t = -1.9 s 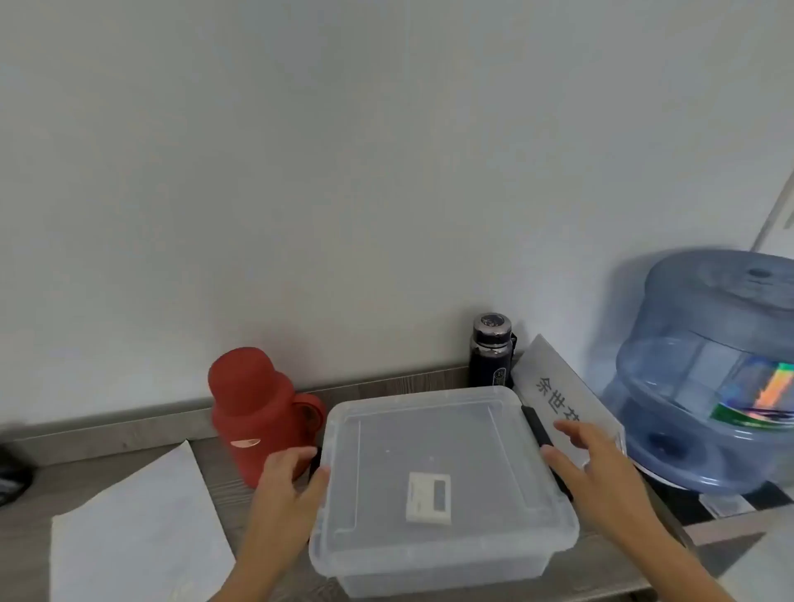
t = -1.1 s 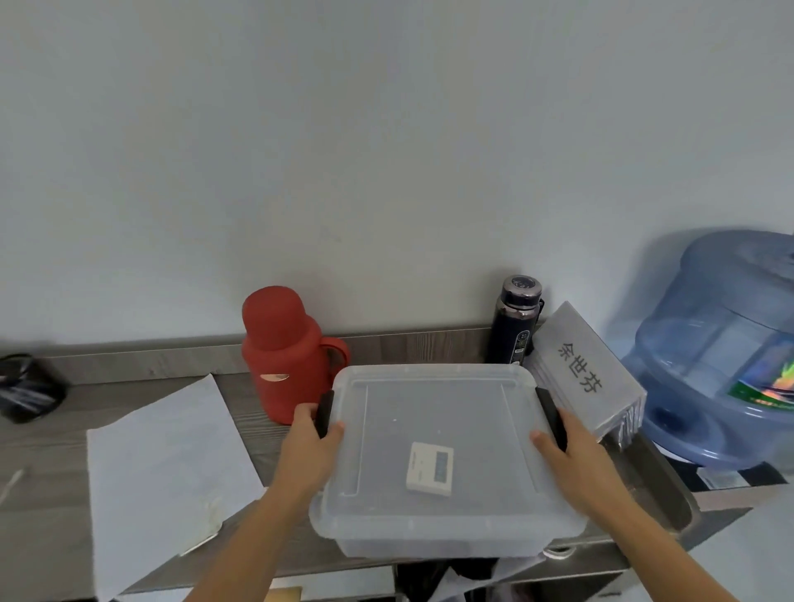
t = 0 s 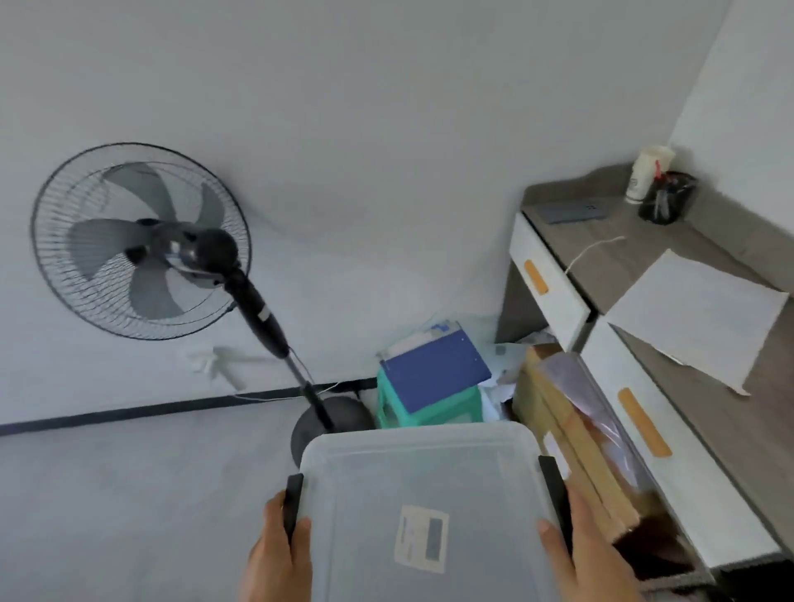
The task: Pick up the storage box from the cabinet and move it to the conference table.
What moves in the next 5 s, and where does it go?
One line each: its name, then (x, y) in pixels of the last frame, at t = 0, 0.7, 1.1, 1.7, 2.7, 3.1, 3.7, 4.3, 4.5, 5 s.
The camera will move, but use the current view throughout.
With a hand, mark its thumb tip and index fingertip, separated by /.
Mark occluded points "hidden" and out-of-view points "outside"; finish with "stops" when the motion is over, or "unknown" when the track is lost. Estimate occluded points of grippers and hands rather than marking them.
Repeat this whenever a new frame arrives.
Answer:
clear plastic storage box with black latches: (428, 534) (45, 574) outside outside outside outside outside outside outside outside
clear plastic box lid: (426, 519) (31, 565) outside outside outside outside outside outside outside outside
small white digital timer: (422, 539) (24, 571) outside outside outside outside outside outside outside outside
left hand: (304, 520)/(289, 494) outside outside outside outside outside outside outside outside outside
right hand: (536, 514)/(565, 462) (126, 470)/(155, 433) (21, 407)/(47, 383) outside outside outside outside outside outside outside

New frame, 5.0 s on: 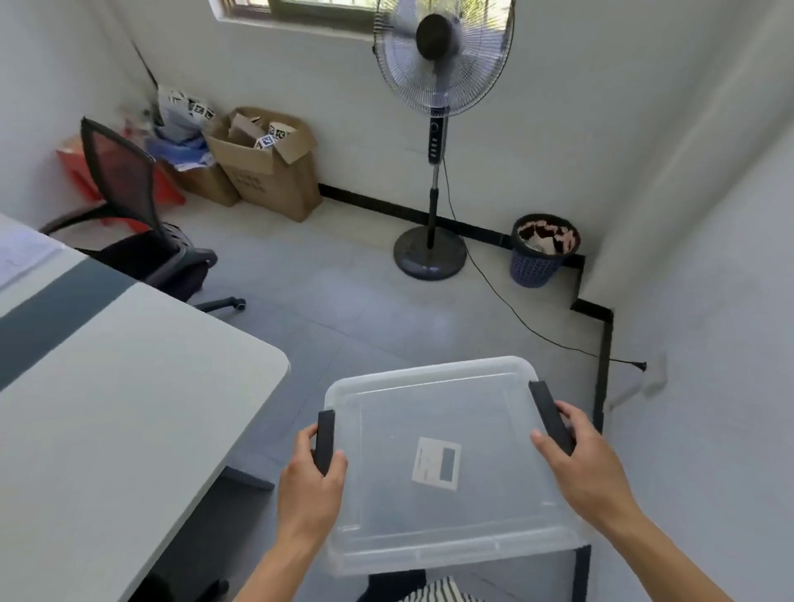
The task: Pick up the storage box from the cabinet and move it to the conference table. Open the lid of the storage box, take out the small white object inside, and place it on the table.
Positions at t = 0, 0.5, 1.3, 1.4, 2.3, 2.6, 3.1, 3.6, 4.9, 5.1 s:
clear plastic storage box with black latches: (444, 472) (399, 291) (286, 235) (261, 237) (145, 309) (145, 333) (145, 343) stops
clear plastic box lid: (442, 460) (394, 266) (272, 209) (247, 211) (115, 284) (117, 309) (118, 321) (119, 321) (6, 441) (22, 450)
small white digital timer: (437, 463) (391, 277) (277, 225) (253, 227) (126, 304) (127, 331) (127, 344) stops
left hand: (342, 452)/(331, 428) (319, 251)/(311, 241) (228, 233)/(210, 240) (201, 235)/(184, 248) (116, 312)/(114, 336) (123, 335)/(129, 363) (126, 352)/(134, 377) (123, 346)/(119, 382) (131, 350)/(124, 382) (135, 353)/(129, 383)
right hand: (533, 430)/(547, 402) (454, 235)/(465, 223) (286, 159)/(282, 154) (260, 160)/(255, 156) (64, 249)/(43, 256) (57, 282)/(39, 290) (53, 289)/(47, 299) (53, 287)/(35, 298) outside outside

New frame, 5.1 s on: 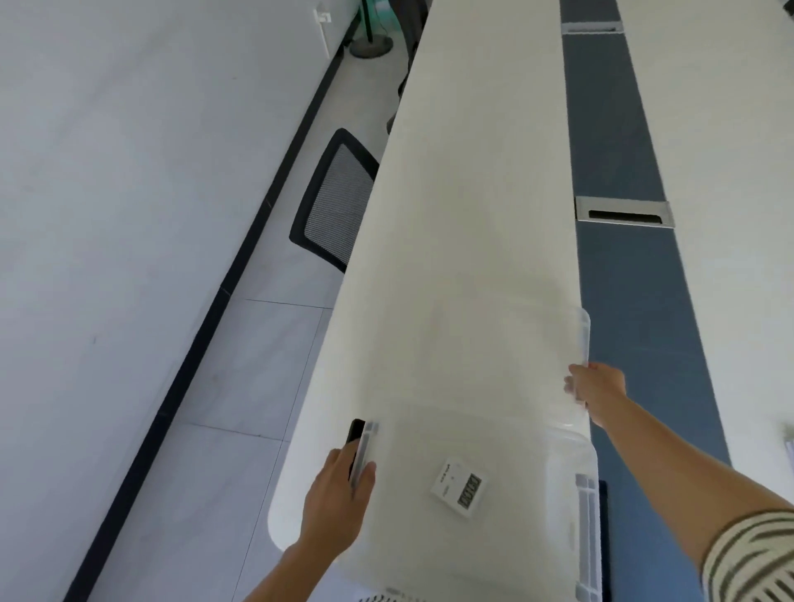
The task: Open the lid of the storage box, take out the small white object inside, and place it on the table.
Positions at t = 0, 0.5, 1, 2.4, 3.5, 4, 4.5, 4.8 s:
small white digital timer: (459, 487) (459, 487) (461, 479) (434, 514) (679, 541) (716, 454) (705, 377) (705, 377)
left hand: (371, 457)/(362, 424) (372, 460)/(371, 441) (370, 462)/(365, 429) (410, 560)/(412, 523) (521, 466)/(523, 448) (552, 416)/(523, 437) (552, 408)/(525, 426) (548, 404)/(524, 424)
right hand: (573, 374)/(571, 371) (517, 379)/(513, 376) (450, 504)/(479, 467) (442, 521)/(438, 465) (657, 573)/(725, 520) (694, 455)/(732, 451) (690, 403)/(728, 381) (679, 406)/(708, 383)

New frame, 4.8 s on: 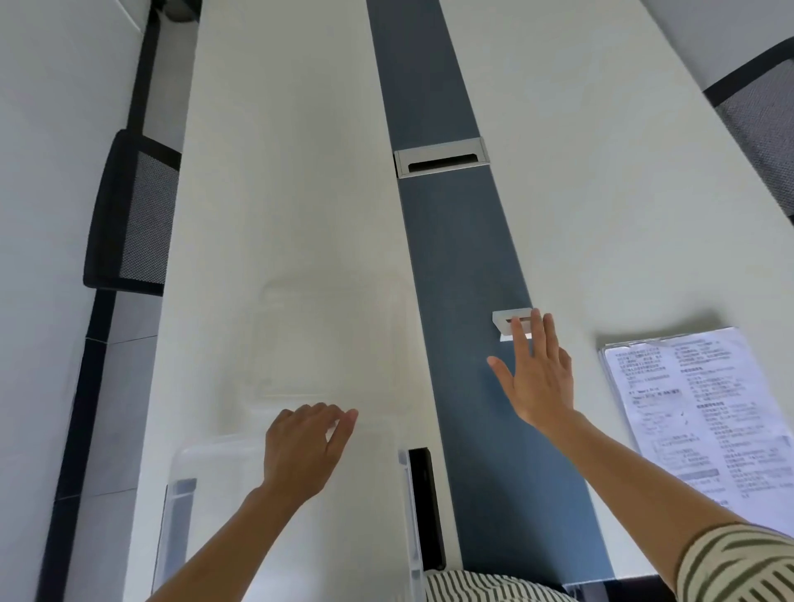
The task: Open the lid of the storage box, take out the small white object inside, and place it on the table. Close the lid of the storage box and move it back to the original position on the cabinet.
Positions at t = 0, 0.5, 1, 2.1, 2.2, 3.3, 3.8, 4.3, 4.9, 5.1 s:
clear plastic storage box with black latches: (295, 521) (295, 521) (295, 521) (295, 521) (295, 521) (295, 521) (299, 551) (285, 570) outside outside
clear plastic box lid: (329, 341) (329, 341) (342, 362) (280, 548) (284, 559) (283, 572) (274, 579) outside outside outside
left hand: (348, 410)/(342, 432) (346, 416)/(344, 426) (185, 510)/(165, 498) (127, 543)/(141, 563) (144, 559)/(149, 557) (173, 560)/(169, 570) (163, 566)/(165, 567) outside/(122, 564) outside outside
right hand: (494, 357)/(519, 323) (460, 332)/(473, 301) (422, 352)/(432, 364) (400, 525)/(408, 498) (397, 541)/(411, 511) (389, 544)/(415, 563) (377, 565)/(414, 565) (364, 594)/(410, 537) outside outside

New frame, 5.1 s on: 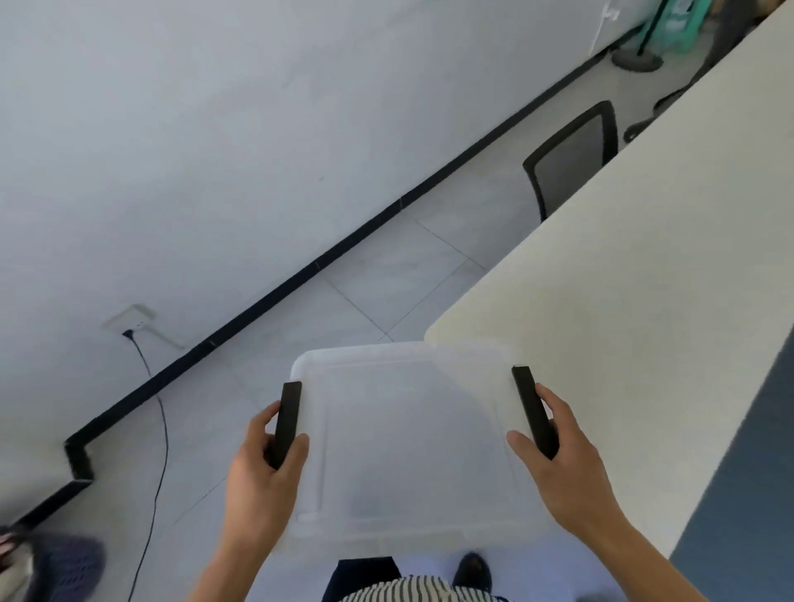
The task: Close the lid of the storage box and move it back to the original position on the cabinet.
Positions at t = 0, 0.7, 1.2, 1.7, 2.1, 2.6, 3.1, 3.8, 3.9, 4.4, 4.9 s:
clear plastic storage box with black latches: (409, 454) (260, 280) (330, 143) (409, 66) (480, 32) outside outside outside outside outside outside
clear plastic box lid: (409, 444) (253, 266) (328, 128) (409, 52) (482, 19) outside outside outside outside outside outside
left hand: (304, 436)/(289, 401) (178, 259)/(172, 239) (274, 112)/(268, 101) (371, 34)/(371, 28) outside outside outside outside outside outside outside
right hand: (511, 434)/(530, 388) (326, 262)/(351, 236) (380, 134)/(402, 123) (447, 58)/(469, 54) (516, 28)/(540, 28) outside outside outside outside outside outside

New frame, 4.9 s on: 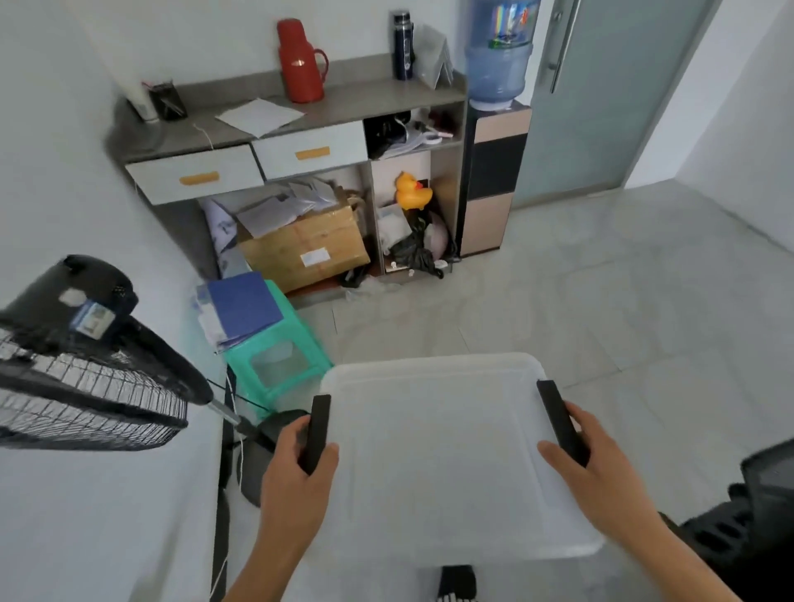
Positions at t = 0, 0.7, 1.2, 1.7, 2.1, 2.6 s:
clear plastic storage box with black latches: (444, 464) (414, 196) (413, 118) (384, 65) (370, 60) (368, 58)
clear plastic box lid: (444, 454) (415, 191) (412, 115) (383, 61) (369, 56) (368, 54)
left hand: (336, 443)/(318, 417) (356, 184)/(348, 173) (367, 112)/(359, 104) (341, 62)/(331, 55) (333, 57)/(322, 52) (333, 57)/(325, 50)
right hand: (541, 441)/(556, 401) (470, 186)/(483, 174) (455, 107)/(463, 99) (418, 52)/(423, 44) (400, 45)/(410, 39) (399, 43)/(406, 36)

